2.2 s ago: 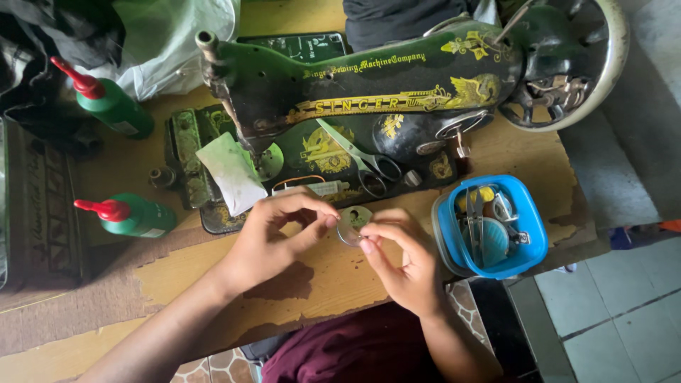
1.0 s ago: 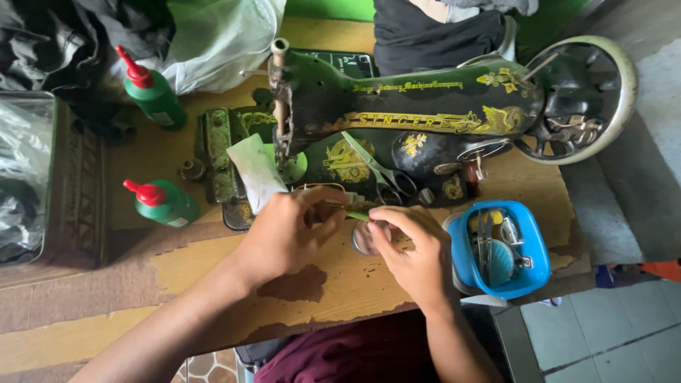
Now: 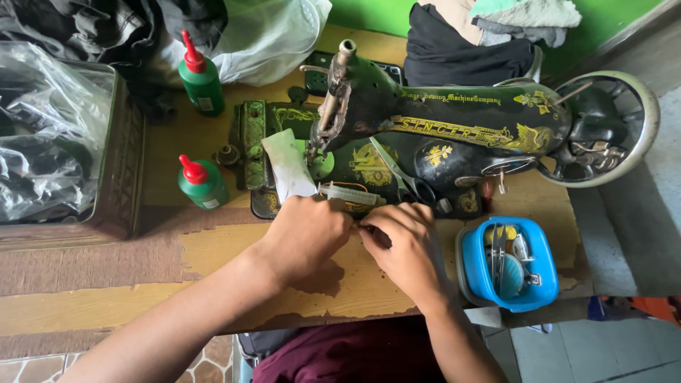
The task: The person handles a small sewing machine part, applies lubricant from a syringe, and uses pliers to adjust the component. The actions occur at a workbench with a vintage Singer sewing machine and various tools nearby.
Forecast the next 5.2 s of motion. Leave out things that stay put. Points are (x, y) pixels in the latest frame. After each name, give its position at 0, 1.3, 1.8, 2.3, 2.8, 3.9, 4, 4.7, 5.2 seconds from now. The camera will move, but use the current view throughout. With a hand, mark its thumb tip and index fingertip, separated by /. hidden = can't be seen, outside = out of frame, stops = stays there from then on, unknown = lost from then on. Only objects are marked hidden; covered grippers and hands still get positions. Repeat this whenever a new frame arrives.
metal thread snips: (498, 259) (502, 235) (491, 224) (472, 249) (391, 250) (411, 262) (409, 263) (398, 248) (400, 244)
small thin metal strip: (356, 223) (427, 222) (427, 222) hidden hidden hidden hidden hidden hidden
left hand: (331, 280)/(322, 242) (466, 274)/(478, 262) (479, 275)/(489, 268) (441, 265)/(452, 255) (396, 243)/(401, 238) (413, 262)/(420, 236) (423, 259)/(432, 243) (416, 245)/(423, 234) (408, 231)/(421, 223)
right hand: (363, 230)/(368, 225) (516, 238)/(531, 231) (508, 238)/(521, 227) (509, 264)/(520, 257) (409, 269)/(420, 244) (408, 262)/(407, 267) (397, 261)/(402, 270) (398, 251)/(396, 238) (396, 254)/(395, 244)

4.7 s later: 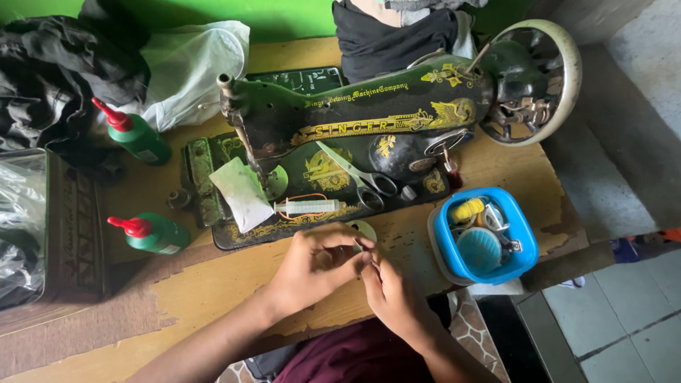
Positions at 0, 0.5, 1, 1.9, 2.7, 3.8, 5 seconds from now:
left hand: (365, 258)/(372, 245) (358, 245)/(372, 233) (354, 239)/(369, 240) (353, 241)/(371, 230) (353, 243)/(371, 228) (357, 251)/(373, 234) (356, 253)/(371, 240)
right hand: (365, 263)/(362, 250) (363, 266)/(362, 255) (367, 270)/(369, 242) (368, 264)/(367, 242) (372, 263)/(373, 241) stops

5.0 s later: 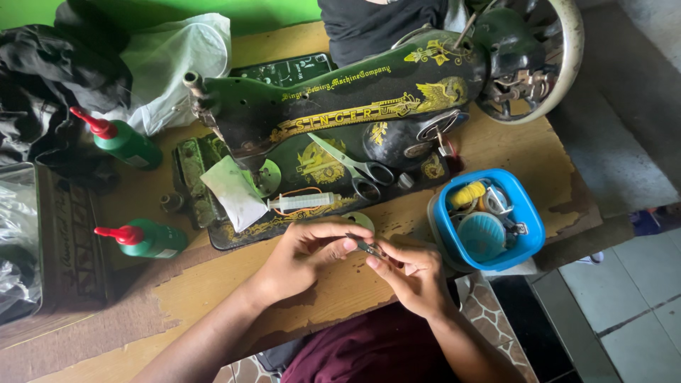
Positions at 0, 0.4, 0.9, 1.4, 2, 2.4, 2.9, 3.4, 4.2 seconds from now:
left hand: (354, 247)/(369, 233) (351, 246)/(368, 232) (351, 246)/(368, 231) (351, 246)/(367, 233) (351, 244)/(365, 220) (358, 255)/(370, 233) (356, 255)/(369, 237) (356, 252)/(369, 233) (359, 256)/(368, 240)

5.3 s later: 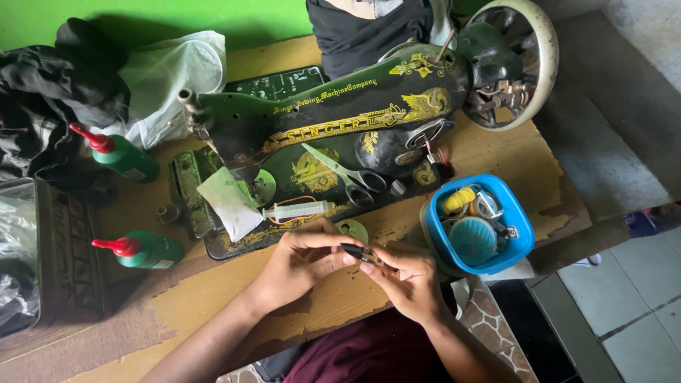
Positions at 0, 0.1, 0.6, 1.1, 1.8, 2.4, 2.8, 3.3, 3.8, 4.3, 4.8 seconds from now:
metal thread snips: (365, 255) (365, 255) (366, 255) (367, 255) (369, 254) (368, 258) (362, 250) (354, 256) (377, 246) (396, 258) (401, 271)
left hand: (351, 259)/(361, 244) (351, 260)/(361, 246) (351, 261)/(363, 243) (353, 262)/(365, 242) (352, 259)/(362, 242) (359, 267)/(366, 249) (346, 249)/(352, 243) (348, 251)/(359, 242) (369, 276)/(365, 227) (359, 275)/(362, 251) (361, 277)/(369, 255)
right hand: (368, 268)/(367, 248) (368, 267)/(367, 248) (370, 267)/(370, 247) (370, 266)/(371, 246) (370, 267)/(371, 246) (371, 266)/(366, 256) (377, 262)/(370, 257) (367, 273)/(361, 276) (377, 268)/(376, 256) (386, 269)/(396, 249) (387, 279)/(391, 256)

